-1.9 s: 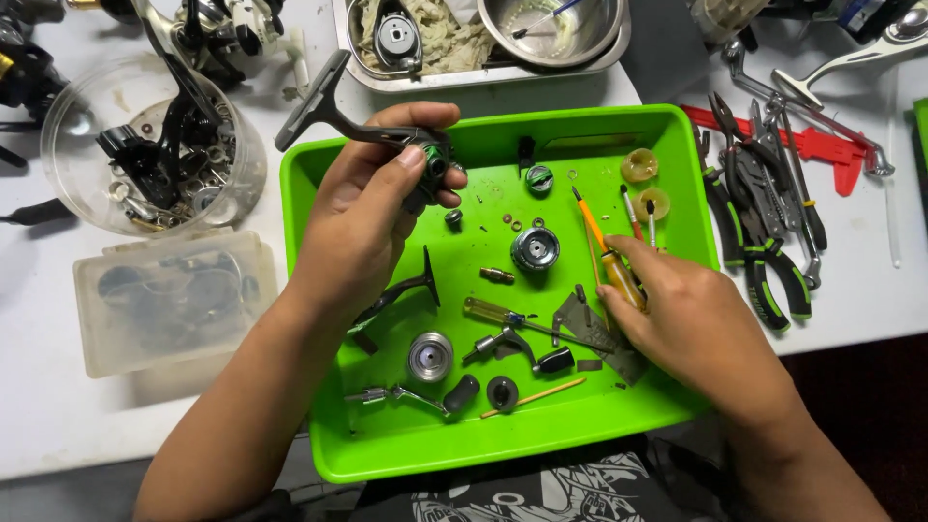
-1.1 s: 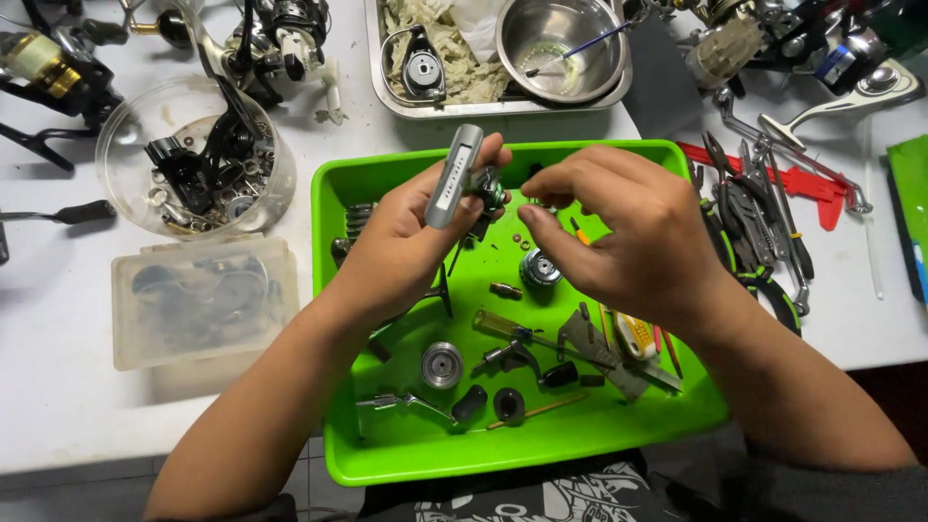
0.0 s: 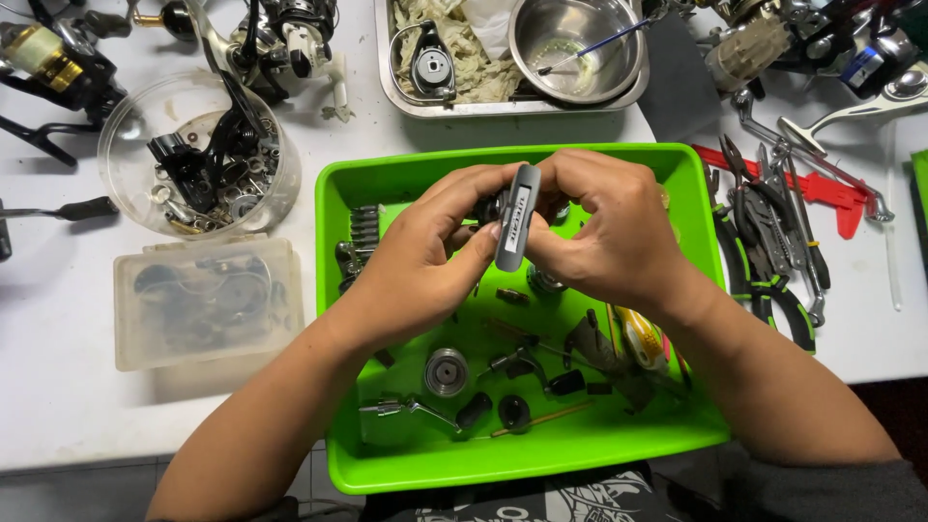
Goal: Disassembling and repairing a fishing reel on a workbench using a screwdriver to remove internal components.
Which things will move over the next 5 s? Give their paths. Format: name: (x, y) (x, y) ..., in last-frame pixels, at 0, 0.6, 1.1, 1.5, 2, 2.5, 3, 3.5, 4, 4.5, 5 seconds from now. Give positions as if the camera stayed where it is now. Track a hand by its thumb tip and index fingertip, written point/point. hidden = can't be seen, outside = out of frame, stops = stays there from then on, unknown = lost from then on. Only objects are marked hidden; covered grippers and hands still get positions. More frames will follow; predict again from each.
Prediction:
dark grey fishing reel body: (508, 215) (504, 211) (474, 197) (481, 198) (453, 173) (451, 166) (483, 196) (491, 200) (498, 201) stops
reel side cover with green ring: hidden (486, 213) (500, 201) (513, 210) (559, 203) (512, 242) stops
silver drive gear with shaft: hidden hidden hidden hidden (479, 185) (476, 178) (509, 213) (517, 219) (522, 224) stops
left hand: (494, 232)/(523, 172) (511, 229)/(523, 181) (484, 201)/(508, 159) (484, 202)/(514, 172) (448, 175)/(478, 149) (450, 176)/(474, 139) (489, 215)/(512, 166) (495, 224)/(520, 174) (501, 227)/(528, 177) (503, 229)/(532, 181) (501, 226)/(527, 172)
right hand: (517, 213)/(538, 221) (528, 213)/(537, 218) (503, 239)/(496, 176) (513, 242)/(505, 189) (566, 234)/(551, 184) (516, 240)/(518, 197) (518, 219)/(525, 206) (522, 229)/(518, 198) (527, 229)/(522, 205) (536, 233)/(528, 209) (535, 230)/(530, 206)

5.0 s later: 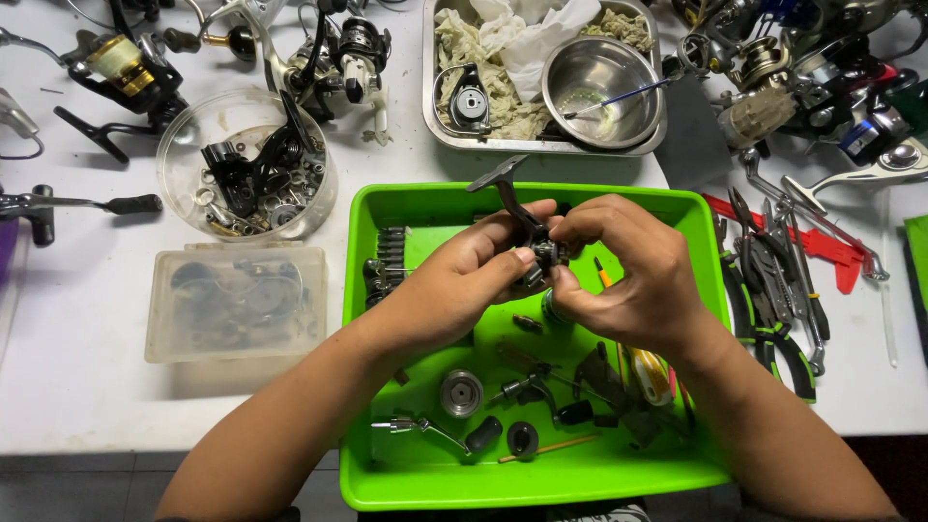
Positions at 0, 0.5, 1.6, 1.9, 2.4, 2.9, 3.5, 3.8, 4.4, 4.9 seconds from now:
dark grey fishing reel body: (529, 232) (530, 238) (449, 164) (485, 195) (488, 199) (487, 210) (483, 207) (482, 202) (452, 199) (463, 220)
silver drive gear with shaft: (552, 252) (589, 237) (564, 223) (565, 221) (564, 237) (558, 251) (561, 250) (590, 236) (588, 239) (581, 240)
small ring bearing: hidden (566, 237) (542, 223) (543, 220) (542, 236) (530, 250) (546, 247) (586, 241) (581, 244) (570, 241)
left hand: (528, 254)/(553, 207) (521, 249)/(553, 209) (441, 179)/(459, 129) (485, 219)/(503, 166) (498, 225)/(507, 162) (525, 260)/(518, 170) (523, 246)/(518, 168) (501, 226)/(512, 169) (463, 224)/(477, 200) (459, 242)/(445, 229)
right hand: (559, 261)/(558, 238) (593, 247)/(597, 222) (567, 234)/(569, 209) (566, 234)/(571, 208) (562, 249)/(564, 221) (556, 265)/(558, 238) (567, 260)/(568, 231) (609, 249)/(586, 221) (609, 254)/(584, 216) (600, 255)/(578, 217)

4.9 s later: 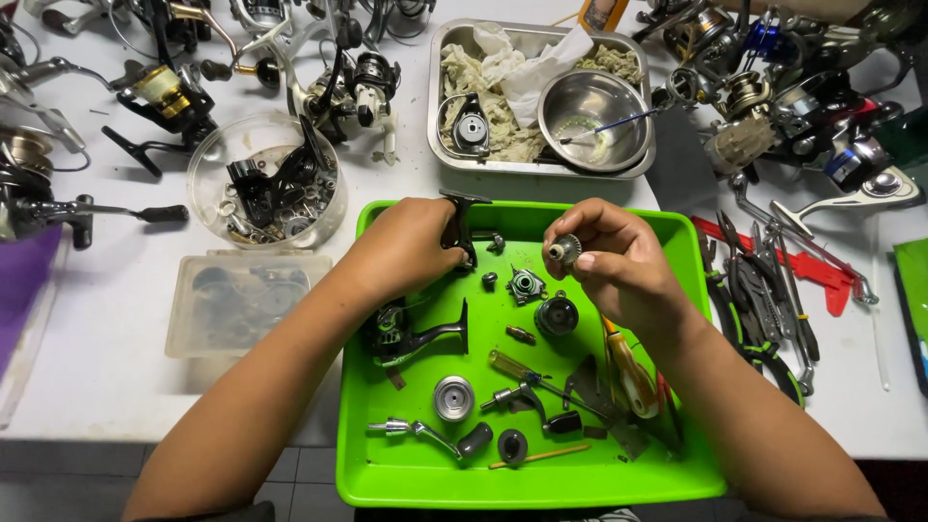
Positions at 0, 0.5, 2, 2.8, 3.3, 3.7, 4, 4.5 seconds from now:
silver drive gear with shaft: (566, 251) (553, 244) (551, 247) (536, 244) (547, 236) (583, 240) (577, 278) (565, 287)
small ring bearing: (555, 252) (537, 243) (509, 243) (510, 238) (509, 238) (495, 234) (495, 236) (503, 240)
left hand: (456, 252)/(444, 241) (458, 233)/(456, 213) (509, 250)/(508, 235) (507, 245)/(510, 231) (506, 245)/(508, 226) (493, 242)/(497, 222) (489, 244)/(499, 223) (497, 247)/(510, 226)
right hand: (581, 265)/(564, 230) (556, 260)/(553, 224) (552, 258)/(553, 226) (537, 258)/(543, 228) (547, 248)/(553, 219) (588, 254)/(586, 225) (583, 287)/(574, 261) (576, 298)/(563, 274)

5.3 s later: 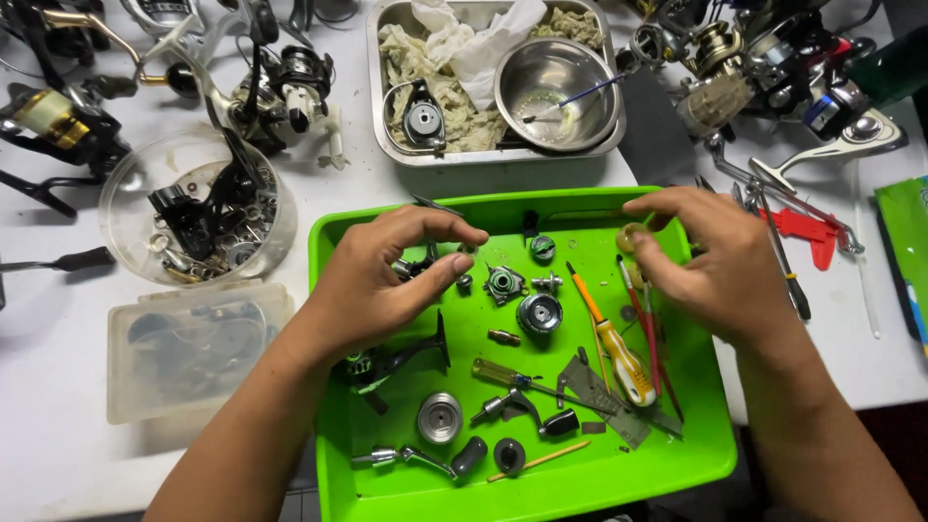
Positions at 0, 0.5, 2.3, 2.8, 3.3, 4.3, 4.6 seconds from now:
small ring bearing: (468, 249) (461, 238) (454, 229) (462, 257) stops
left hand: (468, 261)/(476, 239) (461, 250)/(469, 227) (454, 235)/(454, 220) (462, 271)/(464, 248) stops
right hand: (638, 238)/(629, 215) (813, 104)/(847, 55) unknown

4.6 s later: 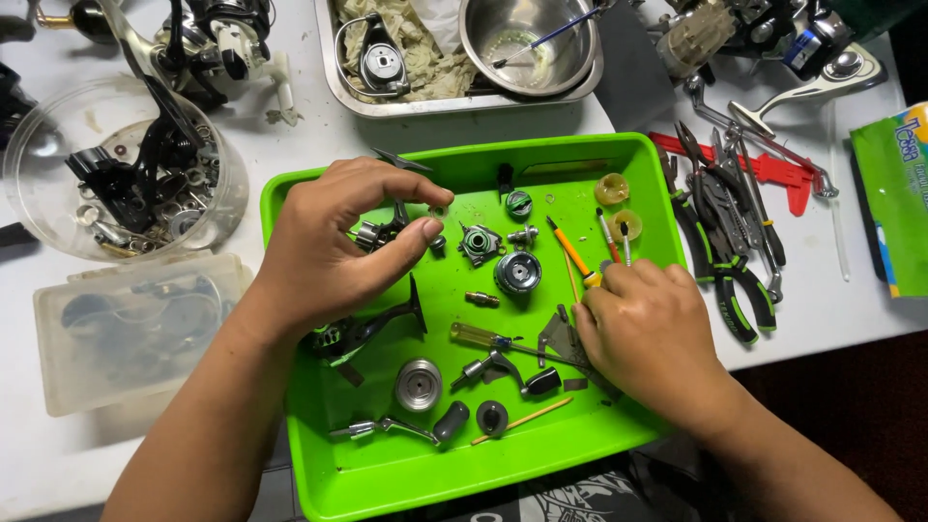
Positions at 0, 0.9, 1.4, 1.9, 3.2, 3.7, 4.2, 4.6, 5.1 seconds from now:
small ring bearing: (436, 210) (437, 211) (455, 203) (482, 200) (477, 204) (474, 204) (475, 204) (472, 206) (446, 193)
thin wooden stick: (571, 283) (569, 280) (639, 259) (629, 209) (617, 228) (611, 239) (600, 244) (594, 241) (728, 143)
left hand: (439, 222)/(439, 205) (436, 223)/(439, 204) (456, 216)/(463, 193) (484, 215)/(493, 192) (472, 220)/(485, 195) (470, 223)/(484, 196) (467, 225)/(478, 197) (468, 217)/(478, 202) (447, 202)/(445, 199)
right hand: (576, 302)/(601, 316) (580, 294)/(589, 297) (596, 263)/(599, 205) (549, 210)/(561, 191) (544, 226)/(554, 212) (539, 229)/(550, 219) (532, 232)/(551, 224) (529, 236)/(546, 220) (641, 182)/(633, 163)

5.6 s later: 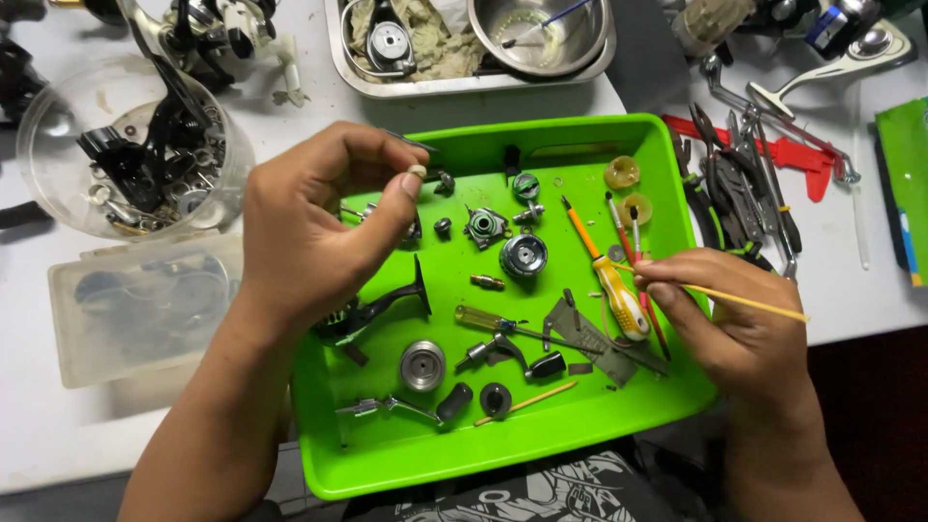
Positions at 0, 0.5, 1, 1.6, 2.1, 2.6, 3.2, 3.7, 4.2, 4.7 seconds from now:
small ring bearing: (418, 171) (399, 162) (405, 166) (430, 182) (439, 210) (445, 203) (459, 202) (466, 210) stops
thin wooden stick: (710, 291) (760, 267) (643, 312) (535, 354) stops
tiny metal pin: hidden hidden hidden hidden (576, 247) (481, 200) stops
left hand: (415, 176)/(413, 166) (395, 164)/(393, 162) (405, 167)/(403, 163) (425, 185)/(419, 183) (443, 219)/(423, 217) (448, 214)/(428, 214) (458, 216)/(470, 192) (460, 219)/(467, 201) (468, 235)/(469, 205) (466, 232)/(469, 203)
right hand: (654, 283)/(645, 268) (711, 273)/(700, 251) (610, 339)/(611, 297) (585, 313)/(604, 328) (583, 257)/(583, 250) (499, 211)/(488, 203) (495, 208)/(490, 194) stops

